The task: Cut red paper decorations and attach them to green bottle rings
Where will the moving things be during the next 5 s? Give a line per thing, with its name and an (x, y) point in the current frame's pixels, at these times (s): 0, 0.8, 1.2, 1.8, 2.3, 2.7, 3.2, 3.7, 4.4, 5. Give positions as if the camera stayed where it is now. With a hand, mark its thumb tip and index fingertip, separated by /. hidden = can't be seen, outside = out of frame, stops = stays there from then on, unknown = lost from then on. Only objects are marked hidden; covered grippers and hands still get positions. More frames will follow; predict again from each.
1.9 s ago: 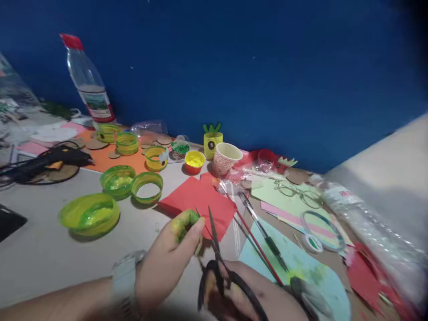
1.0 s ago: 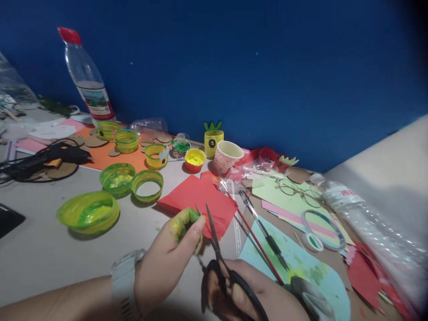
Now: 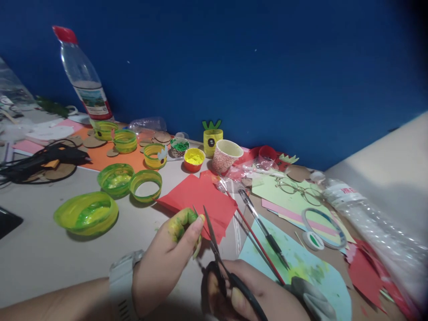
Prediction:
black-handled scissors: (216, 254) (216, 251) (217, 250) (216, 249) (216, 249) (217, 252) (218, 254) (204, 254) (181, 254) (183, 254)
left hand: (200, 217)/(203, 236) (199, 214)/(199, 236) (204, 217)/(197, 240) (198, 215)/(202, 233) (200, 218)/(198, 238) (200, 217)/(203, 232) (198, 219)/(199, 237) (199, 218)/(198, 242) (169, 211)/(162, 231) (164, 214)/(158, 236)
right hand: (227, 289)/(216, 312) (227, 282)/(217, 305) (227, 280)/(216, 304) (224, 277)/(219, 299) (222, 278)/(219, 293) (227, 279)/(217, 307) (229, 285)/(214, 307) unknown

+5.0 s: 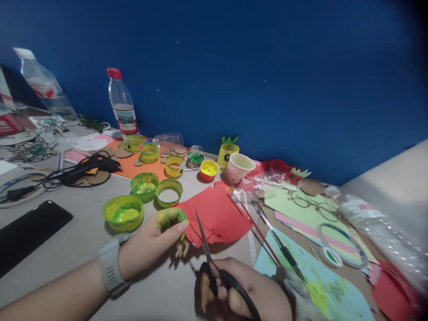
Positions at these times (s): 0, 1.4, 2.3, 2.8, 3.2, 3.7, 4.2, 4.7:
black-handled scissors: (208, 255) (206, 251) (205, 249) stops
left hand: (191, 219)/(185, 238) (198, 234)/(192, 250) (199, 233)/(193, 248) (198, 230)/(191, 247) stops
right hand: (226, 292)/(207, 308) (212, 286)/(203, 295) (207, 286)/(207, 297) (208, 283)/(211, 295) (205, 277)/(209, 292) (204, 276)/(209, 293) (205, 277)/(209, 294) (202, 274)/(209, 289)

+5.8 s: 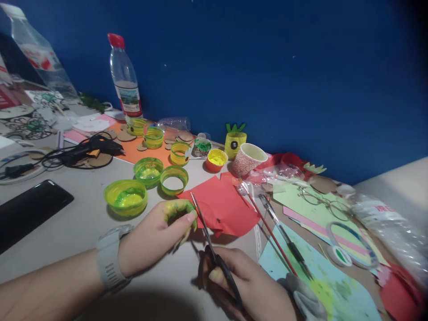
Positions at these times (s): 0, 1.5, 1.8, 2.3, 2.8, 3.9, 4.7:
left hand: (197, 209)/(188, 229) (201, 222)/(193, 240) (201, 222)/(194, 242) (201, 222)/(195, 240) (201, 220)/(195, 238) (202, 220)/(196, 238) (191, 200)/(188, 224)

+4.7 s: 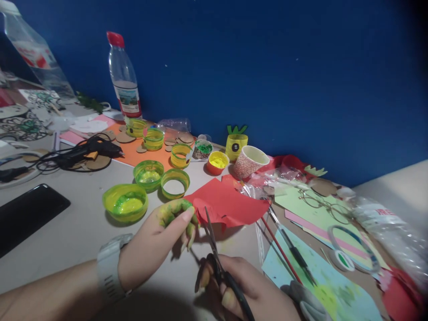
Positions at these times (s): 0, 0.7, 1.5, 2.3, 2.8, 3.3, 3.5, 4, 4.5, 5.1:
black-handled scissors: (215, 251) (226, 236) (219, 244) (207, 288) (228, 273) (237, 263) (240, 259) (230, 253) (218, 250) (224, 242)
red paper sheet: (225, 203) (226, 201) (227, 206) (227, 234) (224, 225) (221, 218) (217, 210) (217, 193) (219, 206) (218, 210)
left hand: (194, 206)/(191, 231) (202, 215)/(197, 239) (190, 203)/(194, 200) (196, 206)/(204, 214) (196, 254)/(216, 242) (209, 232)/(201, 248) (205, 216)/(199, 234) (181, 199)/(187, 200) (194, 207)/(199, 199) (207, 222)/(204, 239)
right hand: (216, 286)/(203, 291) (231, 257)/(206, 272) (219, 275)/(206, 285) outside outside unknown

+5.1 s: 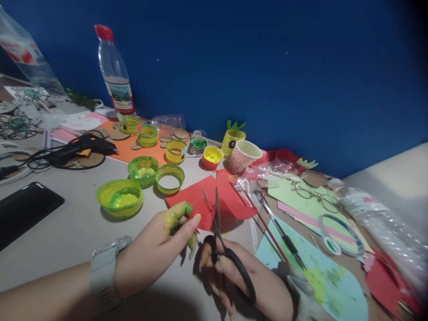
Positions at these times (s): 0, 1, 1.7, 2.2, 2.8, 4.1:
black-handled scissors: (217, 232) (213, 244) (212, 247) (212, 245) stops
right hand: (216, 256)/(205, 269) (220, 277)/(206, 288) (211, 276)/(210, 289) (212, 277)/(212, 289) (212, 274)/(210, 288) (216, 273)/(213, 284)

